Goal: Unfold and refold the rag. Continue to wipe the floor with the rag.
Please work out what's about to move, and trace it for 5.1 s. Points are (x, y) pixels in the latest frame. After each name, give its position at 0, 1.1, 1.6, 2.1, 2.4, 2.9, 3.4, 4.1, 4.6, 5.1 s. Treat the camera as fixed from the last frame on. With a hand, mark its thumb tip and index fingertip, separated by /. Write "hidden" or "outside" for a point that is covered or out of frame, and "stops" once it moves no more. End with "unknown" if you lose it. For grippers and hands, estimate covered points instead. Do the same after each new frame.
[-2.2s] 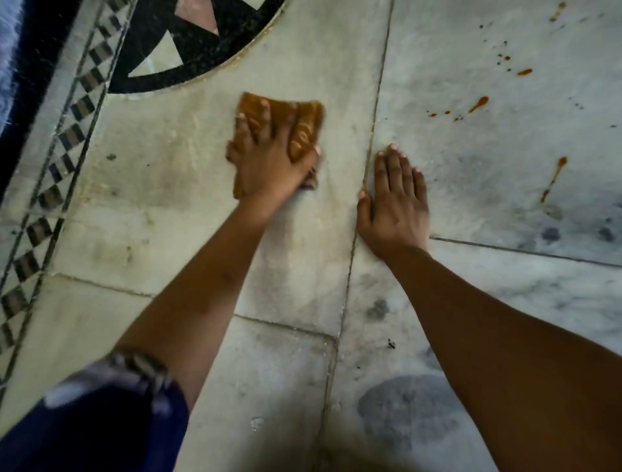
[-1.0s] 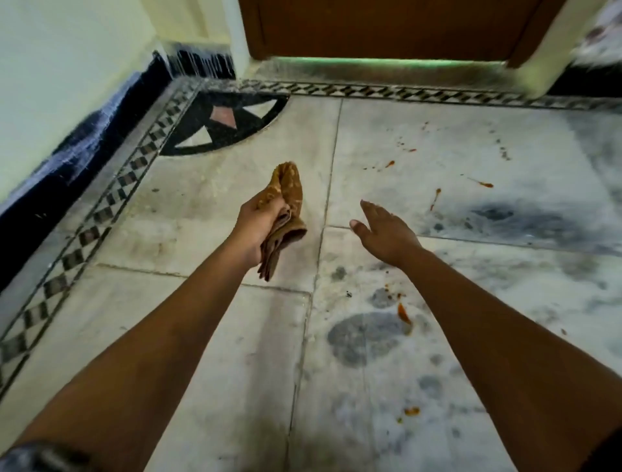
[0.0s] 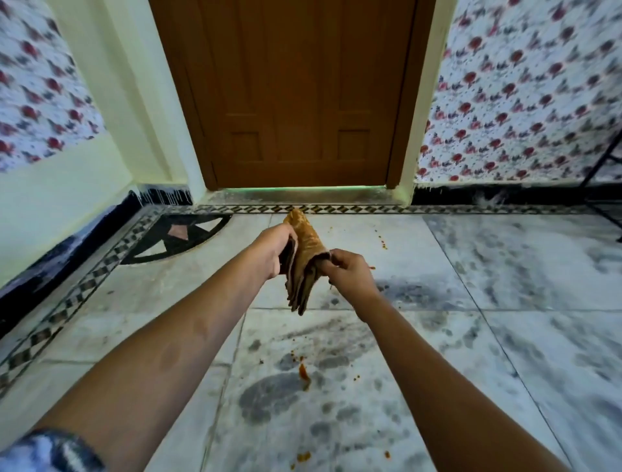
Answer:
brown rag: (304, 258) (284, 298) (260, 293) (263, 275) (272, 301) (279, 307) (260, 320) (281, 264) (287, 261) (274, 257)
left hand: (296, 237)/(303, 241) (219, 289)/(230, 289) (257, 261)/(259, 263) (251, 241)/(266, 250) (259, 290)/(270, 265) (262, 269)/(277, 283) (255, 297)/(256, 300) (294, 262)/(288, 254) (302, 268)/(296, 251) (288, 263)/(282, 250)
right hand: (317, 262)/(316, 267) (308, 284)/(308, 281) (266, 272)/(262, 257) (258, 268)/(275, 233) (265, 277)/(274, 276) (273, 288)/(280, 274) (334, 331)/(329, 329) (348, 286)/(365, 276) stops

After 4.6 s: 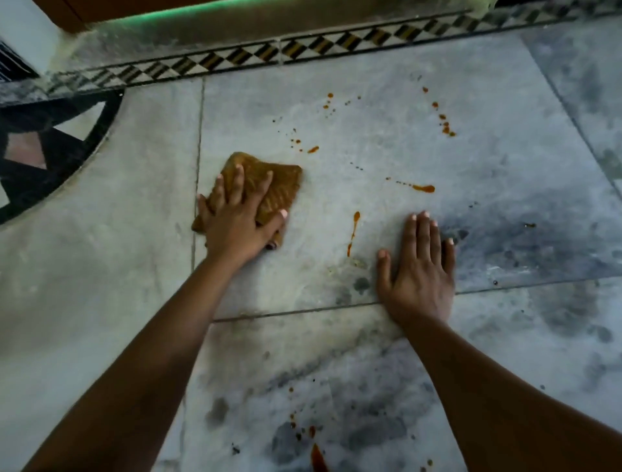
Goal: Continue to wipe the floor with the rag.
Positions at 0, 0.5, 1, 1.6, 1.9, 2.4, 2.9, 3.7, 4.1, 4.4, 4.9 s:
brown rag: (251, 197) (222, 192) (249, 161) (244, 123) (288, 161) (322, 104) (351, 114) (251, 109) (258, 175) (308, 160) (307, 138)
left hand: (283, 209)/(265, 170) (253, 200)/(237, 168) (277, 165)/(258, 135) (283, 120)/(263, 95) (318, 185)/(313, 152) (355, 118)/(342, 86) (386, 130)/(379, 98) (288, 108)/(269, 90) (286, 190)/(276, 159) (345, 171)/(335, 139) (340, 138)/(326, 112)
right hand: (383, 249)/(415, 215) (385, 250)/(417, 217) (385, 250)/(418, 218) (385, 250)/(417, 219) (385, 251)/(417, 220) (385, 253)/(417, 222) (385, 254)/(415, 223) (385, 252)/(415, 221) (386, 250)/(416, 220) (387, 252)/(417, 218) (502, 228)/(548, 198)

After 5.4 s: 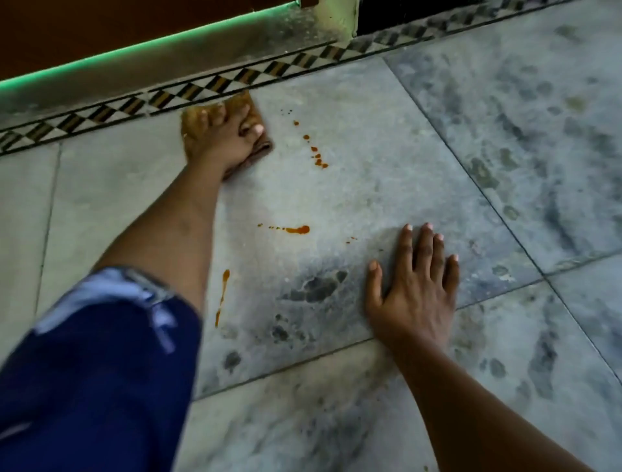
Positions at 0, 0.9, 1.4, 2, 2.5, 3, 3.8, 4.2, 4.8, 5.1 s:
brown rag: (226, 133) (265, 134) (264, 143) (282, 112) (222, 144) (235, 184) (271, 237) (356, 258) (301, 238) (355, 285)
left hand: (262, 127)/(245, 106) (294, 139)/(285, 115) (294, 152)/(283, 125) (321, 108)/(305, 87) (259, 147)/(249, 120) (276, 195)/(266, 158) (297, 246)/(301, 206) (371, 287)/(389, 246) (332, 249)/(336, 209) (390, 311)/(398, 264)
right hand: (375, 262)/(412, 222) (378, 263)/(414, 229) (378, 264)/(414, 230) (377, 265)/(412, 232) (376, 263)/(412, 227) (374, 262)/(412, 223) (439, 284)/(490, 248) (435, 282)/(481, 244) stops

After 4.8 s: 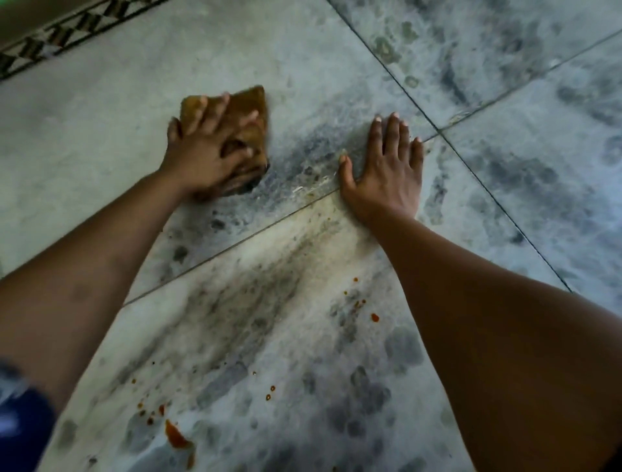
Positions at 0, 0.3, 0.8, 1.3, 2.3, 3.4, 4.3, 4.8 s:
brown rag: (224, 141) (276, 171) (200, 201) (150, 263) (128, 189) outside (87, 420) (93, 437)
left hand: (254, 146)/(253, 109) (310, 187)/(312, 145) (231, 209)/(227, 171) (185, 283)/(179, 235) (163, 191)/(147, 159) outside (97, 414)/(84, 358) (138, 439)/(110, 387)
right hand: (347, 154)/(384, 113) (348, 153)/(382, 114) (262, 196)/(286, 157) (259, 201)/(284, 157) (257, 206)/(283, 155) (209, 408)/(212, 338) (225, 390)/(225, 329) (246, 399)/(238, 338)

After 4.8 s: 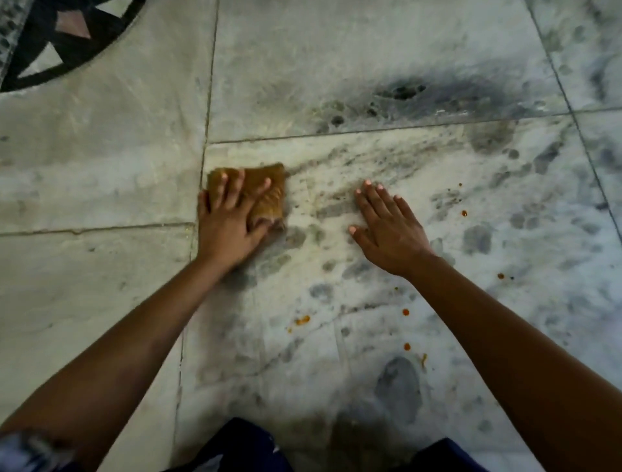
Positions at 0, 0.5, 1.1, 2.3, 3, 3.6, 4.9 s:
brown rag: (246, 201) (236, 209) (258, 194) (363, 176) (448, 183) (492, 156) (500, 253)
left hand: (272, 216)/(263, 180) (261, 224)/(253, 189) (287, 205)/(280, 174) (397, 187)/(396, 154) (475, 204)/(491, 169) (522, 177)/(533, 143) (493, 278)/(537, 247)
right hand: (352, 223)/(360, 186) (348, 230)/(360, 187) (395, 246)/(414, 201) (486, 284)/(513, 242) (521, 249)/(540, 215) (523, 256)/(539, 216) (568, 303)/(592, 265)

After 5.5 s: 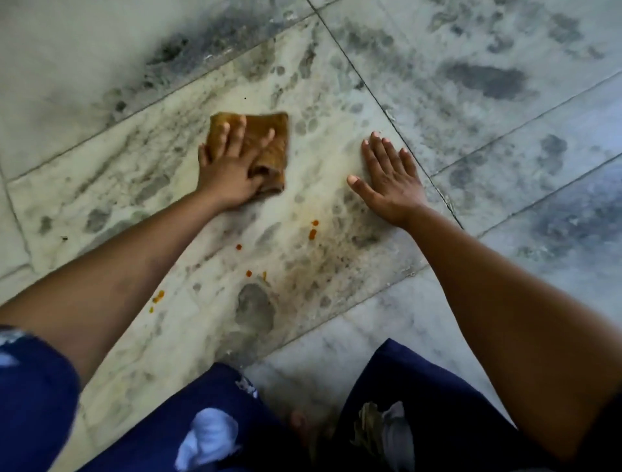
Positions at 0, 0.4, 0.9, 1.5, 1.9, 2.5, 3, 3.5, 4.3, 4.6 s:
brown rag: (248, 154) (272, 172) (337, 174) (312, 243) (337, 229) (307, 266) (278, 281) (229, 262) (210, 248) (196, 292)
left hand: (269, 170)/(269, 126) (291, 194)/(297, 152) (352, 199)/(383, 162) (317, 268)/(348, 228) (368, 258)/(378, 212) (337, 298)/(349, 254) (313, 303)/(312, 259) (263, 270)/(255, 232) (234, 256)/(233, 216) (233, 297)/(218, 257)
right hand: (352, 175)/(368, 137) (382, 196)/(395, 160) (388, 187)/(398, 156) (385, 201)/(399, 172) (385, 210)/(398, 180) (352, 205)/(364, 168) (318, 226)/(324, 185) (316, 229)/(325, 185) (271, 247)/(274, 200) (252, 264)/(250, 216)

